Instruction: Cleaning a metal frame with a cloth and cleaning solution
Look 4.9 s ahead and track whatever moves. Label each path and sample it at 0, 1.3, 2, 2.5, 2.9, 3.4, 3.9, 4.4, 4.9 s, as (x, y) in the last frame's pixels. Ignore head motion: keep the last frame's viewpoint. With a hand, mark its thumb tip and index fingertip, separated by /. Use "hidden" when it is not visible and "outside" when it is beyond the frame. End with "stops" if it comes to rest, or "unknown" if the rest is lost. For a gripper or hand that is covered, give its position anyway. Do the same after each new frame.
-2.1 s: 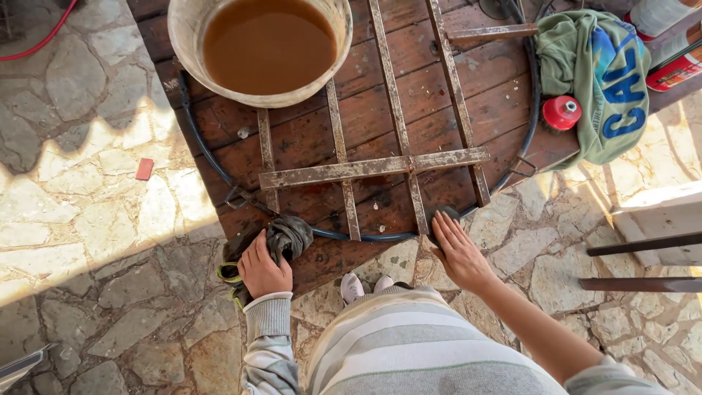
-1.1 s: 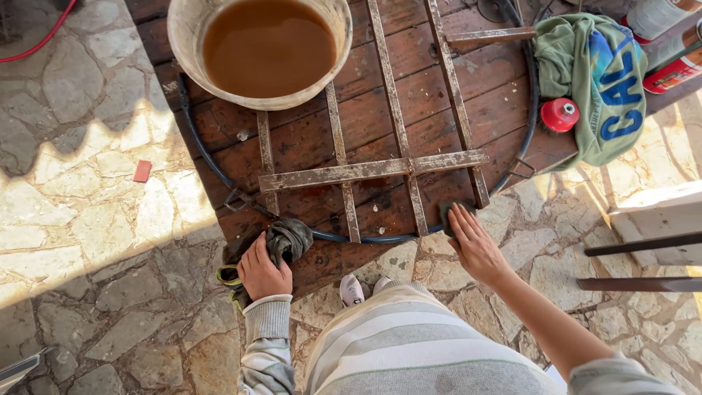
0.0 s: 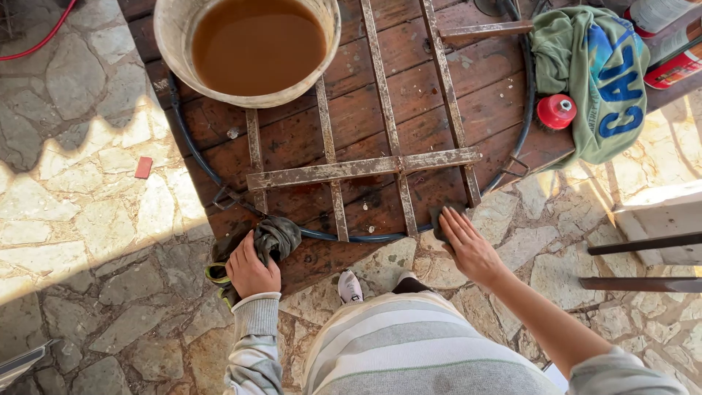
right hand: (441, 245)/(439, 218) (427, 246)/(425, 218) (427, 256)/(424, 227) (434, 235)/(437, 206) (426, 252)/(428, 222) (437, 239)/(439, 209) (425, 257)/(426, 227) (435, 239)/(435, 210) (435, 260)/(432, 231)

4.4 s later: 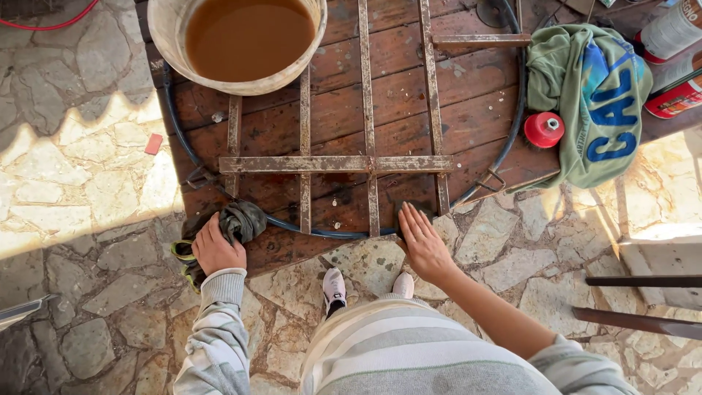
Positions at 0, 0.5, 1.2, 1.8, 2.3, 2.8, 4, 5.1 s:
black sandpaper piece: (411, 217) (406, 232) (415, 224) (411, 229) (399, 226) (414, 222) (416, 224) (397, 222)
right hand: (396, 242)/(399, 213) (393, 263)/(393, 234) (400, 249)/(404, 221) (396, 258)/(398, 229) (384, 251)/(385, 222) (397, 245)/(402, 216) (406, 249)/(406, 220) (386, 247)/(383, 217)

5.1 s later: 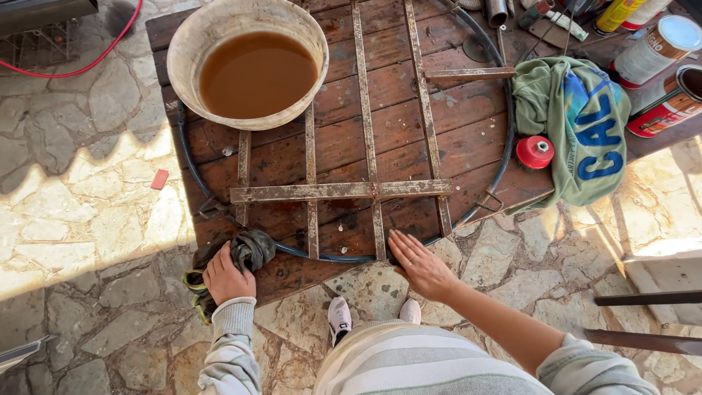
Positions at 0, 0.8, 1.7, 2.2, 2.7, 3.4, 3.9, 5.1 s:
dark grey rag with yellow trim: (246, 253) (247, 253) (247, 254) (247, 256) (248, 254) (248, 254) (247, 254) (254, 295)
black sandpaper piece: (401, 245) (418, 250) (406, 254) (416, 241) (408, 255) (416, 251) (405, 245) (493, 273)
left hand: (241, 265)/(226, 241) (240, 264)/(227, 241) (242, 265)/(228, 242) (243, 265)/(228, 243) (243, 265)/(227, 242) (242, 263)/(228, 243) (243, 266)/(228, 243) (250, 316)/(229, 296)
right hand: (393, 270)/(388, 241) (411, 279)/(405, 252) (394, 282)/(391, 254) (403, 265)/(403, 237) (398, 285)/(395, 255) (405, 280)/(403, 251) (391, 271)/(392, 241) (520, 269)/(498, 260)

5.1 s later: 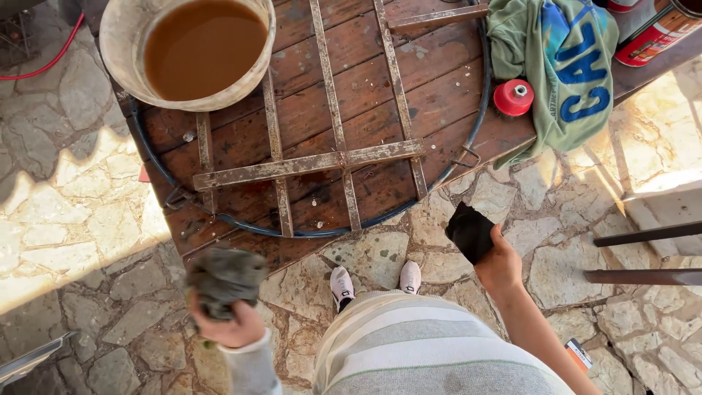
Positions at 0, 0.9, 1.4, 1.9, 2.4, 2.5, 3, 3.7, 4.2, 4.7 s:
dark grey rag with yellow trim: (225, 281) (395, 266) (404, 221) (402, 228) (273, 298) (222, 297) (206, 269) (227, 263) (220, 264) (208, 266)
black sandpaper piece: (471, 232) (525, 232) (529, 229) (511, 221) (402, 182) (358, 168) (204, 18) (220, 41) (233, 65) (238, 5)
left hand: (224, 301)/(198, 285) (412, 262)/(415, 245) (414, 227)/(416, 212) (413, 229)/(419, 217) (254, 310)/(236, 295) (198, 319)/(184, 307) (208, 283)/(200, 264) (235, 268)/(221, 261) (228, 278)/(216, 261) (212, 284)/(202, 264)
right hand: (497, 225)/(477, 217) (553, 220)/(534, 219) (558, 216)/(539, 215) (545, 213)/(518, 203) (433, 166)/(408, 165) (381, 146)/(360, 149) (202, 14)/outside (193, 17)/(211, 1) (221, 68)/(232, 56) outside

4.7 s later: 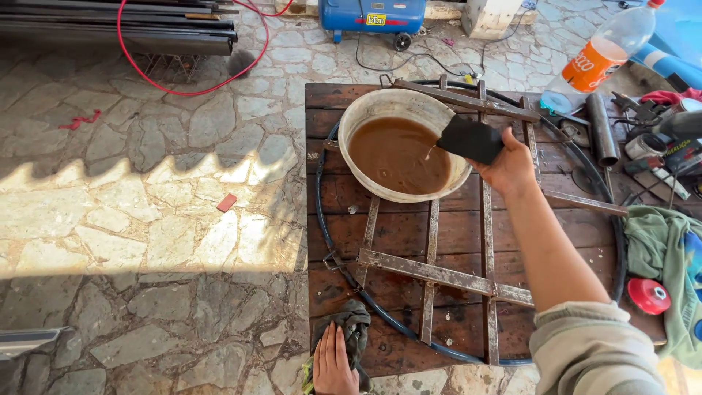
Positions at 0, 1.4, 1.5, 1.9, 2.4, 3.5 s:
black sandpaper piece: (471, 139) (537, 359) (523, 362) (536, 365) (547, 365) (524, 372)
left hand: (340, 353)/(338, 327) (355, 346)/(341, 327) stops
right hand: (506, 129)/(487, 128) (518, 380)/(529, 352) (498, 383)/(511, 353) (512, 380)/(528, 356) (520, 371)/(538, 353) (493, 378)/(520, 361)

